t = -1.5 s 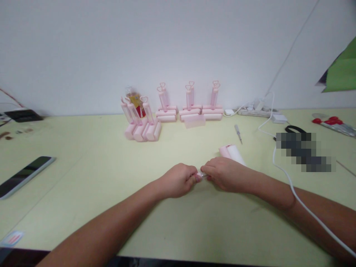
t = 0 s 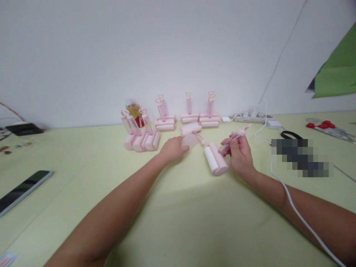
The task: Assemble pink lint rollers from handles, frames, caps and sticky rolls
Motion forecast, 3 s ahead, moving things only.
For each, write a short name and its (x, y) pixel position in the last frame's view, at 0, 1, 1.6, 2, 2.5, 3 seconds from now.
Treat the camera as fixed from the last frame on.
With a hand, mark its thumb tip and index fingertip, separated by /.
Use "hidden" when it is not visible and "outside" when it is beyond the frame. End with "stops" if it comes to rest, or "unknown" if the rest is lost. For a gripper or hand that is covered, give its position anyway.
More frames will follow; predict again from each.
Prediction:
pink lint roller with heart-topped handle: (221, 153) (210, 156) (207, 160) (205, 176) (135, 171) (116, 157)
translucent pink roller cover: (190, 141) (189, 163) (194, 167) (197, 186) (144, 181) (126, 161)
left hand: (187, 147)/(184, 140) (191, 167)/(193, 156) (199, 173)/(201, 159) (198, 191)/(192, 151) (141, 186)/(135, 174) (126, 164)/(111, 158)
right hand: (234, 139)/(231, 138) (231, 146)/(226, 145) (221, 156)/(217, 152) (207, 174)/(200, 167) (206, 167)/(202, 161) (203, 170)/(199, 164)

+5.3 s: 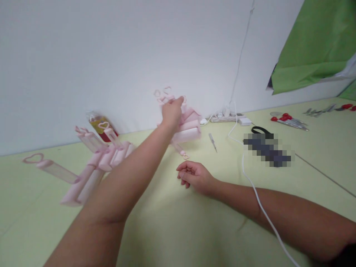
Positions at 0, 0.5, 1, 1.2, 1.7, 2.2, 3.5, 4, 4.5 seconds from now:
pink lint roller with heart-topped handle: (177, 146) (177, 146) (177, 146) (176, 144) (169, 136) (165, 124) (163, 129) stops
pink lint roller with heart-topped handle: (184, 116) (190, 123) (195, 129) stops
pink lint roller frame: (186, 126) (187, 131) (188, 135) (188, 136) (188, 136) (188, 136) (159, 167) (152, 175) (155, 186)
translucent pink roller cover: hidden hidden hidden hidden hidden hidden (180, 175) (171, 157) (155, 153)
white sticky roll: hidden hidden hidden hidden hidden hidden (167, 170) (157, 184) (157, 197)
clear handle tube: hidden hidden hidden hidden hidden hidden (139, 165) (130, 171) (138, 170)
pink heart-shaped handle cap: hidden hidden hidden hidden hidden hidden (113, 163) (110, 164) (126, 157)
right hand: (180, 176)/(178, 173) (180, 176)/(178, 173) (181, 175)/(179, 172) (180, 175)/(178, 172) (181, 176)/(179, 173) (181, 175)/(179, 172) (180, 177)/(186, 160) (177, 162)/(172, 150) (163, 154)/(159, 144)

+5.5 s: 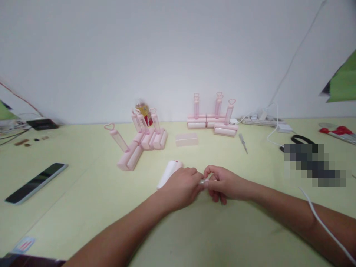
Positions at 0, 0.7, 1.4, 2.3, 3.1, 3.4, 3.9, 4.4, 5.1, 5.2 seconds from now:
pink lint roller frame: (177, 168) (198, 185) (198, 197) (203, 195) (211, 196) stops
white sticky roll: (167, 175) (190, 183) (199, 183) (190, 165) stops
clear handle tube: (204, 180) (218, 193) (206, 227) (224, 212) (231, 215) stops
pink heart-shaped handle cap: hidden (238, 200) (216, 260) (246, 241) (256, 240) stops
left hand: (204, 187)/(203, 185) (197, 174)/(196, 163) (207, 190)/(205, 179) (195, 169)/(192, 157) (180, 176)/(184, 161) (179, 172)/(185, 165) (179, 173)/(185, 166) (178, 173)/(185, 167) (178, 172)/(184, 165) (178, 171)/(183, 164)
right hand: (204, 185)/(205, 182) (204, 178)/(203, 167) (211, 189)/(208, 180) (211, 174)/(210, 173) (207, 169)/(202, 163) (207, 169)/(202, 164) (207, 169)/(203, 164) (208, 171)/(203, 166) (209, 169)/(203, 165) (210, 168)/(203, 163)

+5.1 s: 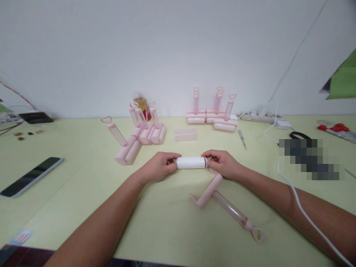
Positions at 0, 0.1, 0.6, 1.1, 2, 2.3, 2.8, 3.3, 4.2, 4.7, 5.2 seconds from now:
pink lint roller frame: (210, 191) (210, 191) (210, 191) (210, 191) (210, 191) (210, 191) (210, 191) (210, 191) (210, 191) (197, 156) (200, 176)
white sticky roll: (191, 162) (190, 162) (190, 162) (190, 158) (167, 143) (165, 140) (168, 130) stops
round pink end cap: (176, 162) (176, 162) (175, 162) (173, 160) (184, 149) stops
round pink end cap: (206, 162) (206, 162) (207, 161) (208, 159) (209, 158) (208, 158) (206, 157) (203, 156) (194, 149) stops
clear handle tube: (230, 208) (230, 208) (230, 208) (230, 208) (230, 208) (230, 208) (230, 208) (230, 208) (230, 208) (204, 167) hidden
left hand: (177, 167)/(183, 161) (176, 166)/(182, 159) (175, 164)/(180, 158) (174, 163)/(176, 157) (167, 143)/(163, 137) (167, 138)/(159, 128) (170, 127)/(164, 121) (204, 171)/(198, 156) (209, 173)/(199, 175) (201, 169)/(192, 163) (202, 169)/(210, 172)
right hand: (207, 164)/(202, 160) (208, 163)/(201, 158) (204, 164)/(202, 157) (204, 163)/(204, 156) (210, 159)/(207, 155) (211, 159)/(208, 154) (212, 158)/(208, 154) (212, 161)/(206, 150) (212, 155)/(210, 149) (205, 173)/(205, 168) (207, 177)/(202, 176)

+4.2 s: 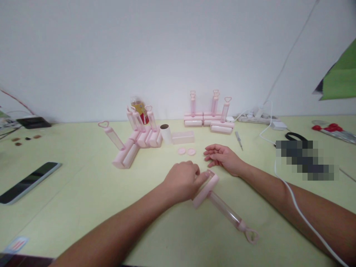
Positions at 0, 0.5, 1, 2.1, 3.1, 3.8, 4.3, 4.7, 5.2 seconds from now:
pink lint roller frame: (206, 191) (193, 159) (197, 178) (195, 169) (190, 145) (186, 144) (182, 145) (184, 146) (189, 144)
clear handle tube: (225, 208) (201, 169) hidden (206, 168) (209, 148) (214, 148) (212, 147) stops
left hand: (207, 175)/(197, 178) (198, 171)/(189, 165) (198, 172)/(207, 174) (197, 169)/(200, 172) (183, 144)/(185, 143) (188, 154)/(187, 153) (182, 157)/(186, 153) (177, 148)/(175, 143) (187, 158)/(186, 147)
right hand: (210, 158)/(207, 151) (202, 175)/(202, 170) (204, 180)/(199, 178) (208, 170)/(207, 166) (212, 155)/(211, 152) stops

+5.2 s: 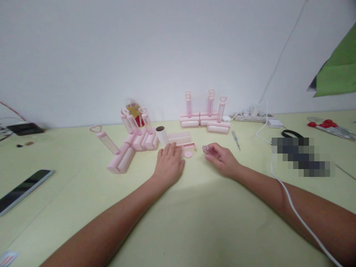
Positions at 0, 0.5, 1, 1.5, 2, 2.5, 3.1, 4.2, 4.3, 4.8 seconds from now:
clear handle tube: (207, 150) (206, 151) (204, 155) (205, 155) (205, 155) (206, 153) (201, 164) (204, 159) (204, 158) (200, 160)
pink heart-shaped handle cap: hidden hidden hidden hidden hidden hidden (187, 169) (170, 157) (164, 154) (159, 150)
left hand: (184, 160)/(183, 149) (182, 147)/(180, 146) (189, 156)/(180, 150) (185, 153)/(177, 148) (179, 154)/(177, 153) (179, 151)/(176, 150) (193, 174)/(191, 173) (173, 160)/(173, 155) (166, 156)/(166, 150) (162, 154)/(162, 148)
right hand: (207, 156)/(207, 153) (207, 158)/(204, 153) (206, 161)/(201, 153) (206, 160)/(202, 155) (206, 160)/(202, 155) (207, 158)/(204, 155) (208, 159)/(205, 151) (204, 165)/(203, 159) (204, 163)/(206, 157) (205, 166)/(201, 158)

